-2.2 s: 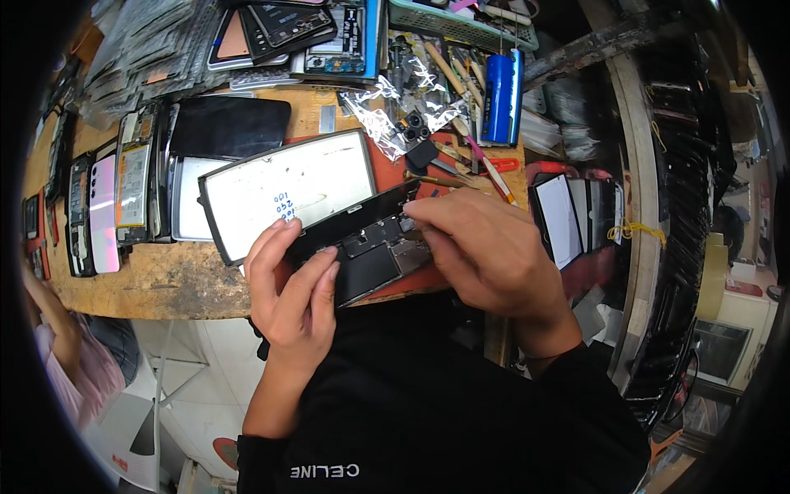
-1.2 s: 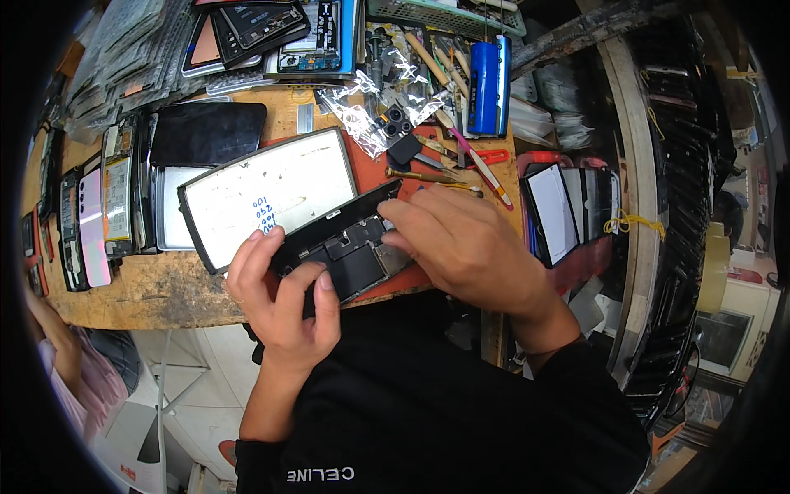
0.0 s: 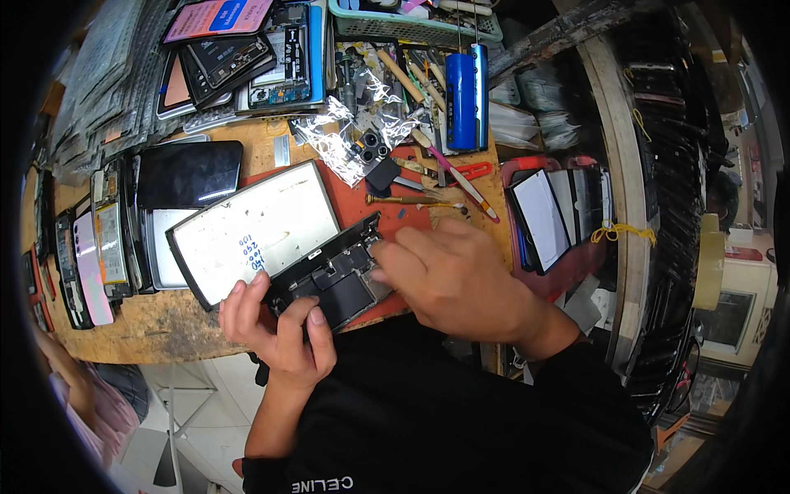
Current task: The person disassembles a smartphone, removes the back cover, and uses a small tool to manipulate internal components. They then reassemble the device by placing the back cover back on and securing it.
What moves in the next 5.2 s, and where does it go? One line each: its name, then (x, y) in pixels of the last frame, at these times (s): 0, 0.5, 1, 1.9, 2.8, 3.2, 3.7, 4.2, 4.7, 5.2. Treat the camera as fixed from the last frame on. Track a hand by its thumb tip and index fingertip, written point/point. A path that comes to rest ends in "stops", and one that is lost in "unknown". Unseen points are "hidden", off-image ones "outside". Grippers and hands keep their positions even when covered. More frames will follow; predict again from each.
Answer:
opened black smartphone: (327, 277) (332, 273) (330, 275) (329, 274) (318, 284) (313, 282) (330, 280) (337, 284) (330, 296) (338, 283)
gold precision screwdriver: hidden (416, 274) (378, 299) (376, 301) hidden hidden hidden (344, 322) (242, 200) (325, 252)
left hand: (311, 311)/(306, 303) (322, 302)/(317, 299) (326, 303)/(320, 300) (327, 302)/(320, 300) (305, 329)/(242, 297) (296, 331)/(248, 300) (307, 319)/(311, 308) (318, 320)/(318, 318) (323, 318)/(321, 307) (319, 300)/(309, 296)
right hand: (402, 281)/(373, 246) (402, 277)/(401, 241) (372, 297)/(364, 278) (365, 293)/(356, 279) (349, 291)/(330, 273) (344, 307)/(316, 286) (350, 318)/(331, 291) (362, 316)/(317, 287) (242, 206)/(212, 186) (335, 237)/(322, 196)

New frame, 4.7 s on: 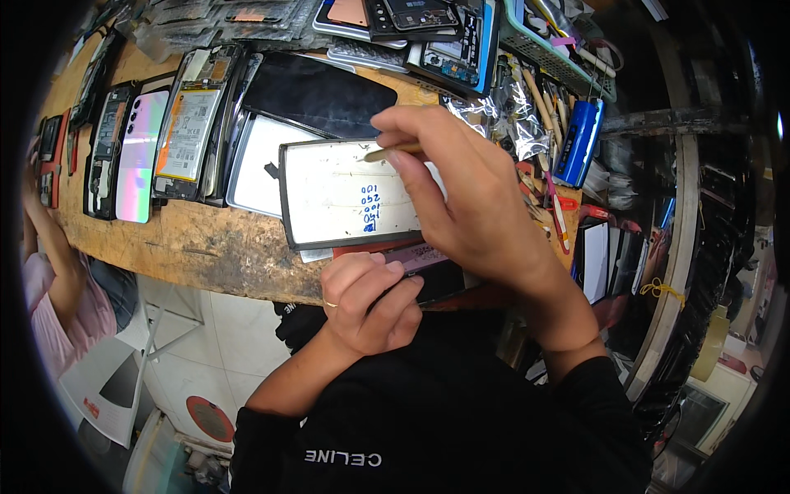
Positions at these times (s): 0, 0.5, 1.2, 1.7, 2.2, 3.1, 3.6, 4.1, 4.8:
opened black smartphone: (427, 272) (438, 262) (431, 256) (429, 256) (426, 254) (426, 255) (426, 253) (419, 251) (414, 248)
gold precision screwdriver: (407, 148) (485, 229) (489, 270) (490, 272) (487, 271) hidden hidden hidden hidden
left hand: (408, 291)/(419, 280) (408, 272)/(407, 265) (413, 278)/(406, 269) (401, 273)/(405, 268) (398, 273)/(404, 269) (393, 267)/(392, 261) (395, 267)/(391, 260) (396, 269)/(385, 265) (394, 261)/(393, 254)
right hand: (399, 154)/(382, 119) (498, 219)/(504, 180) (491, 270)/(499, 236) (494, 269)/(501, 239) (489, 269)/(493, 241) (475, 254)/(473, 230) (468, 257)/(460, 238) (454, 286)/(449, 254) (455, 274)/(448, 232)

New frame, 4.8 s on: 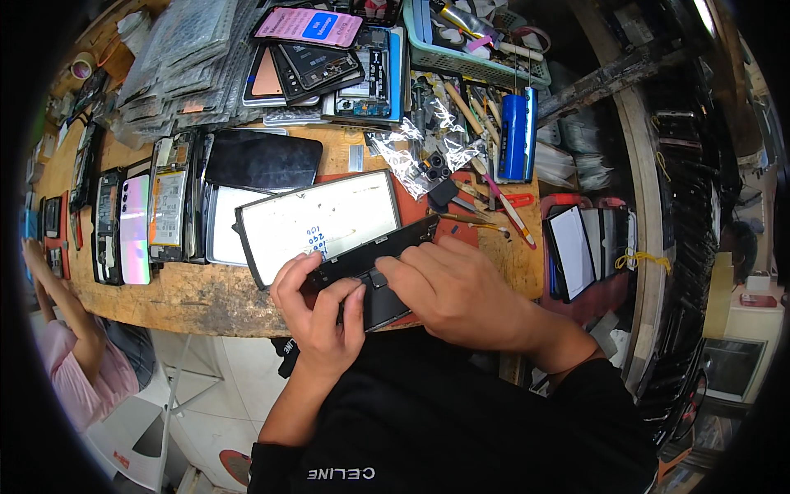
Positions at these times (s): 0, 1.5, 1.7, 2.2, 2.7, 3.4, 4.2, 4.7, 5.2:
left hand: (354, 289)/(350, 283) (364, 295)/(358, 290) (364, 296)/(358, 291) (358, 295)/(351, 288) (351, 298)/(343, 297) (359, 293)/(352, 287) (362, 294)/(356, 286) (365, 295)/(355, 284) (352, 305)/(332, 270)
right hand: (404, 291)/(384, 254) (415, 287)/(406, 260) (413, 286)/(407, 261) (439, 258)/(428, 231) (424, 262)/(410, 235) (429, 258)/(418, 226) (412, 285)/(400, 261) (410, 286)/(397, 260) (433, 284)/(414, 255)

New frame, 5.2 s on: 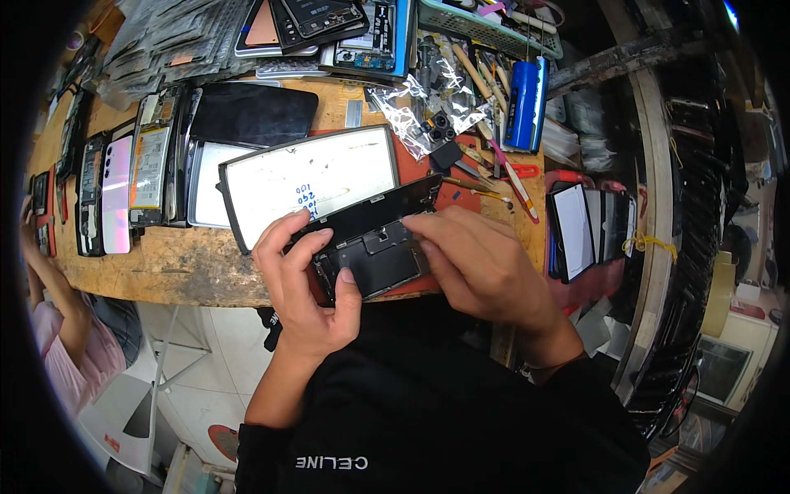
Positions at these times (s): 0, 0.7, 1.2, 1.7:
opened black smartphone: (373, 240) (378, 246) (389, 254) (360, 265)
gold precision screwdriver: hidden hidden (427, 290) (329, 200)
left hand: (344, 272)/(322, 233) (332, 281)/(341, 273) (349, 294)/(359, 287) (361, 300)/(366, 290)
right hand: (433, 252)/(414, 218) (423, 263)/(411, 219) (437, 265)/(418, 230) (337, 203)/(305, 166)

